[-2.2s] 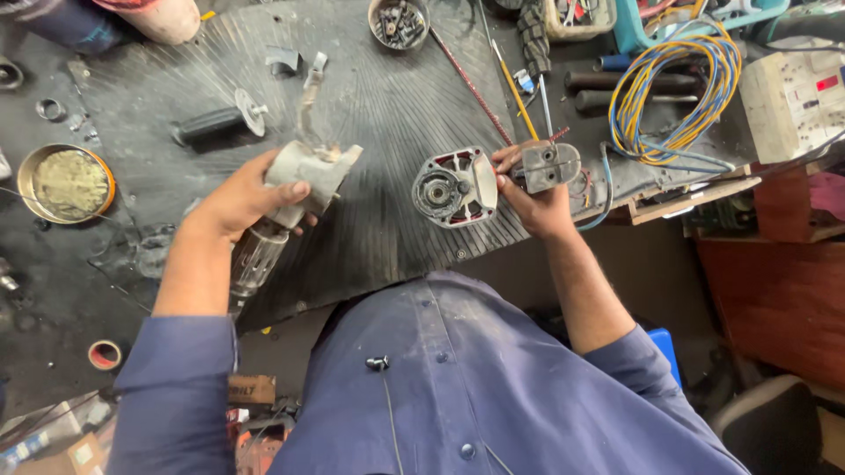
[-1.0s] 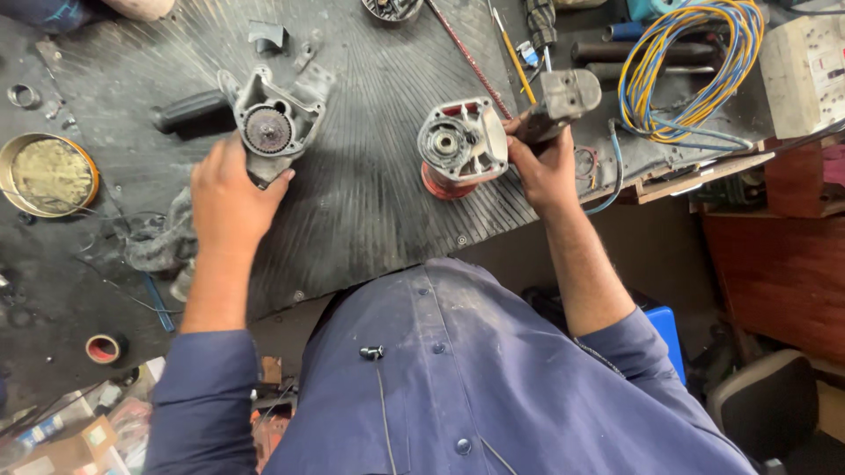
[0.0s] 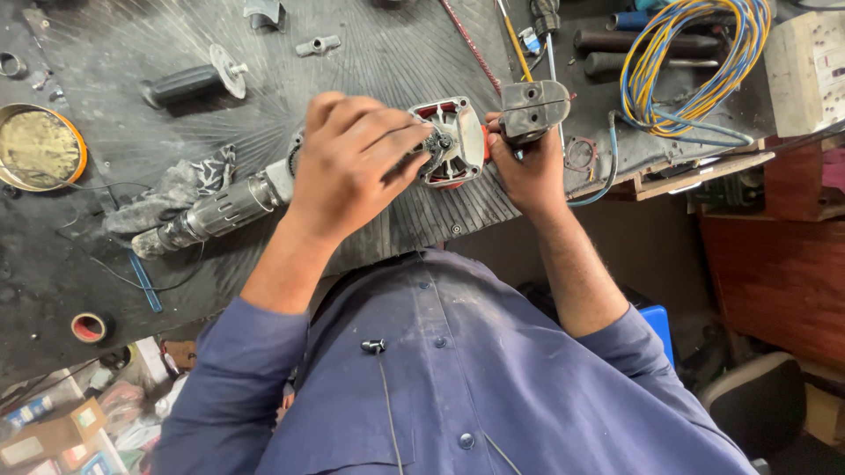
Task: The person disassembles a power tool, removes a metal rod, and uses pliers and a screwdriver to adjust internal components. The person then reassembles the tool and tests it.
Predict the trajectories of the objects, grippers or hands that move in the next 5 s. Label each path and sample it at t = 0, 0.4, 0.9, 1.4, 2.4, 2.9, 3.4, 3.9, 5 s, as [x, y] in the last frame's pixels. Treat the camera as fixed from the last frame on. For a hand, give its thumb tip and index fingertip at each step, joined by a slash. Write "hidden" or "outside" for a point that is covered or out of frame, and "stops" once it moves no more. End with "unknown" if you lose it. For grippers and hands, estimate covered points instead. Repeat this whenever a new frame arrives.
grey metal drill gearbox with barrel: [261, 193] [261, 193] [261, 193] [261, 193] [261, 193] [257, 171] [272, 167] [277, 168] [271, 200]
red drill motor housing with handle: [469, 136] [467, 128] [472, 113] [496, 140] [488, 143] stops
left hand: [419, 155]/[421, 133] [429, 129]/[439, 123] [433, 110]/[447, 99] [315, 173]/[304, 151] [261, 169]/[267, 148] [288, 189]/[289, 170] [304, 197]/[308, 185] [284, 180]/[290, 170] [258, 182]/[258, 167]
right hand: [492, 138]/[507, 121] [490, 128]/[508, 107] [496, 117]/[512, 92] [516, 141]/[552, 93] [340, 236]/[328, 188] [332, 217]/[332, 159] [334, 223]/[329, 174] [333, 220]/[333, 180] [341, 219]/[330, 177]

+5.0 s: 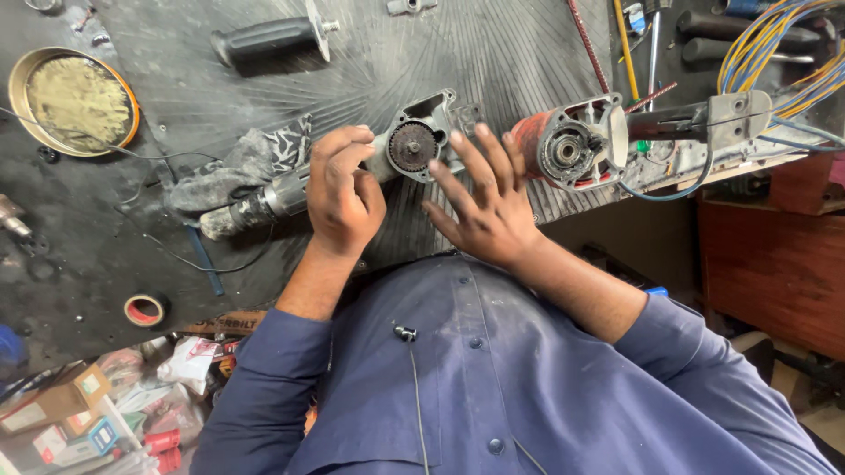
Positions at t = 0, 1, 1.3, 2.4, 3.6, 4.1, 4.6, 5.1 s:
red drill motor housing with handle: [614, 136] [614, 136] [614, 136] [614, 136] [614, 136] [617, 136] [584, 136] [564, 131]
grey cloth rag: [240, 166] [239, 191] [266, 162] [153, 125] [466, 243] [537, 207] stops
left hand: [355, 162]/[366, 147] [219, 199]/[207, 205] [230, 173]/[214, 170] [38, 125]/[23, 84] [458, 266]/[459, 225] [549, 214]/[561, 168] [598, 215]/[592, 154] [592, 206]/[575, 169]
right hand: [427, 203]/[432, 161] [454, 244]/[451, 238] [443, 256]/[440, 242] [438, 261]/[433, 241] [464, 255]/[457, 209] [614, 201]/[768, 145] [556, 191]/[735, 108] [547, 189]/[703, 104]

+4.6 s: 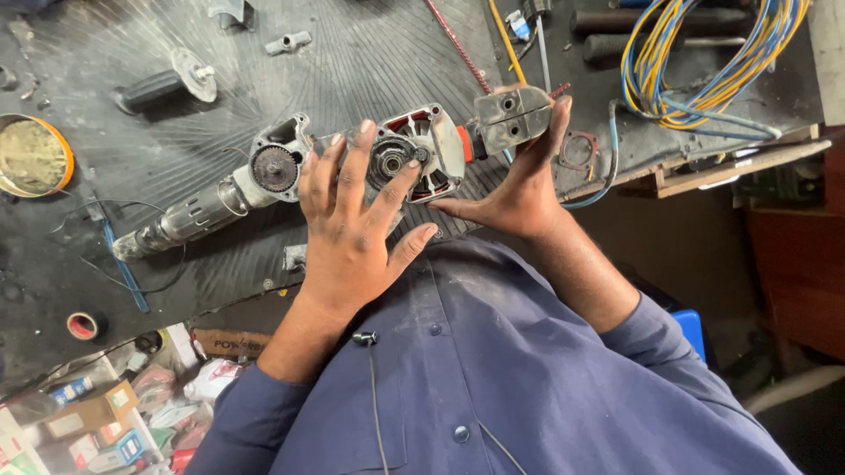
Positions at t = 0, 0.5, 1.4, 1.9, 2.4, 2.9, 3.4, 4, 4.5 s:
red drill motor housing with handle: [448, 148] [445, 145] [451, 124] [455, 137] [457, 137] [455, 138] stops
left hand: [435, 227]/[414, 165] [421, 218]/[402, 181] [377, 185]/[358, 153] outside outside outside outside [410, 184]/[394, 104] [407, 205]/[403, 147]
right hand: [436, 206]/[568, 104] [441, 205]/[567, 103] [446, 190]/[572, 67] [459, 197]/[575, 93] [454, 195]/[575, 92] [453, 196]/[577, 91] [455, 198]/[575, 94] [456, 202]/[573, 98] [452, 202]/[568, 103]

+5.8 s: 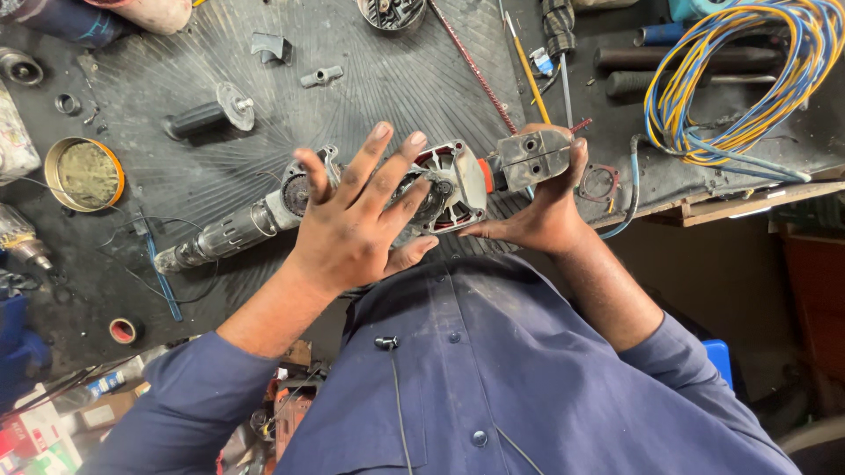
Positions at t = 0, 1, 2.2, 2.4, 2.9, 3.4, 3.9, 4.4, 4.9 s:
left hand: [436, 238]/[417, 184] [432, 253]/[423, 225] [410, 242]/[395, 229] [417, 251]/[398, 231] [402, 254]/[410, 234] [302, 232]/[325, 221] [79, 118]/[47, 100] unknown
right hand: [469, 233]/[585, 148] [466, 234]/[578, 150] [453, 241]/[569, 174] [456, 241]/[576, 173] [457, 240]/[580, 174] [470, 234]/[583, 148] [499, 227]/[591, 162] [483, 265]/[575, 229] [457, 283]/[495, 263]

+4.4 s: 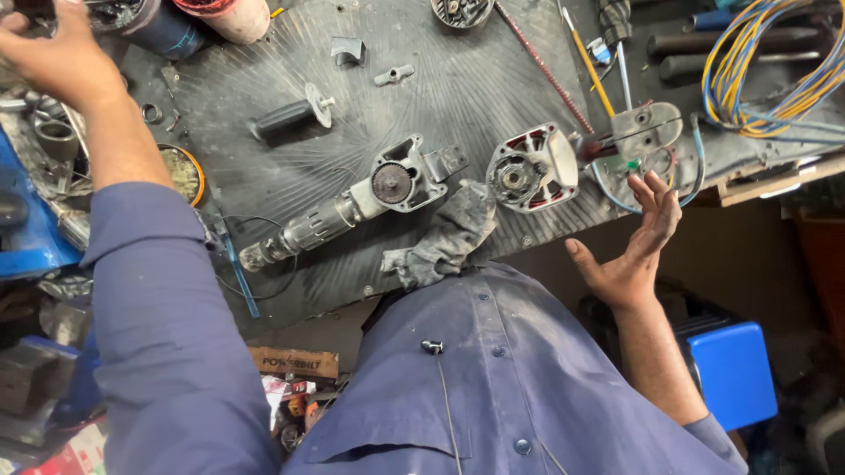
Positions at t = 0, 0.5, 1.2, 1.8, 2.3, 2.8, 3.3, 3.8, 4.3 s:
grey cloth rag: [446, 237] [446, 237] [441, 243] [531, 311] [553, 271] [512, 265] [458, 297] [352, 215] [272, 154]
right hand: [566, 242]/[675, 192] [540, 262]/[591, 234] [444, 283]/[448, 267] [554, 282]/[531, 277] [575, 243]/[551, 232] [534, 216]/[491, 217] [469, 252]/[455, 255] [560, 250]/[555, 243] [641, 194]/[659, 109]

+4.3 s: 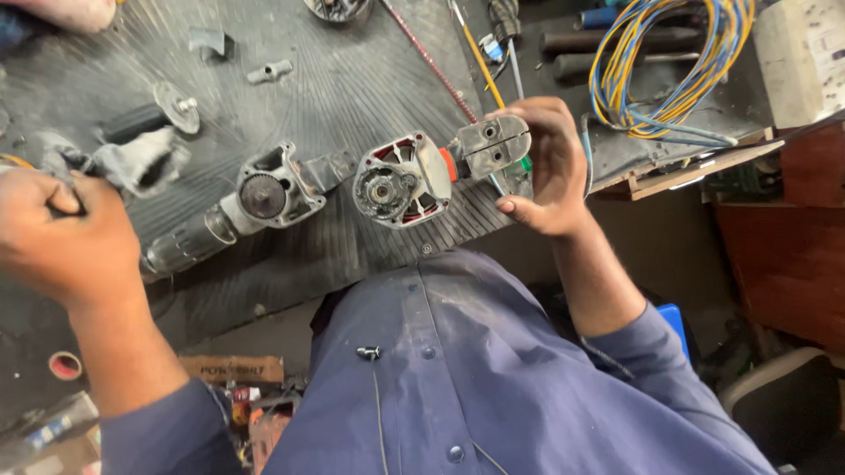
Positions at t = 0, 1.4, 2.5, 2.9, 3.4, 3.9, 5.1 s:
red drill motor housing with handle: [433, 172] [417, 191] [387, 208] [388, 186] [405, 179] [399, 185] [391, 193]
grey cloth rag: [125, 161] [146, 185] stops
yellow-handled long-nose pliers: hidden hidden outside outside [714, 32] [551, 168] [465, 243]
left hand: [77, 205]/[75, 215] [382, 278]/[380, 233] [437, 265]/[398, 235] [445, 228]/[410, 211] [461, 229]/[433, 199] [453, 250]/[424, 212] [439, 267]/[393, 216]
right hand: [500, 205]/[517, 114] [421, 219]/[438, 224] outside outside [697, 38]/[677, 21] [631, 135]/[547, 106] [483, 288]/[458, 251]

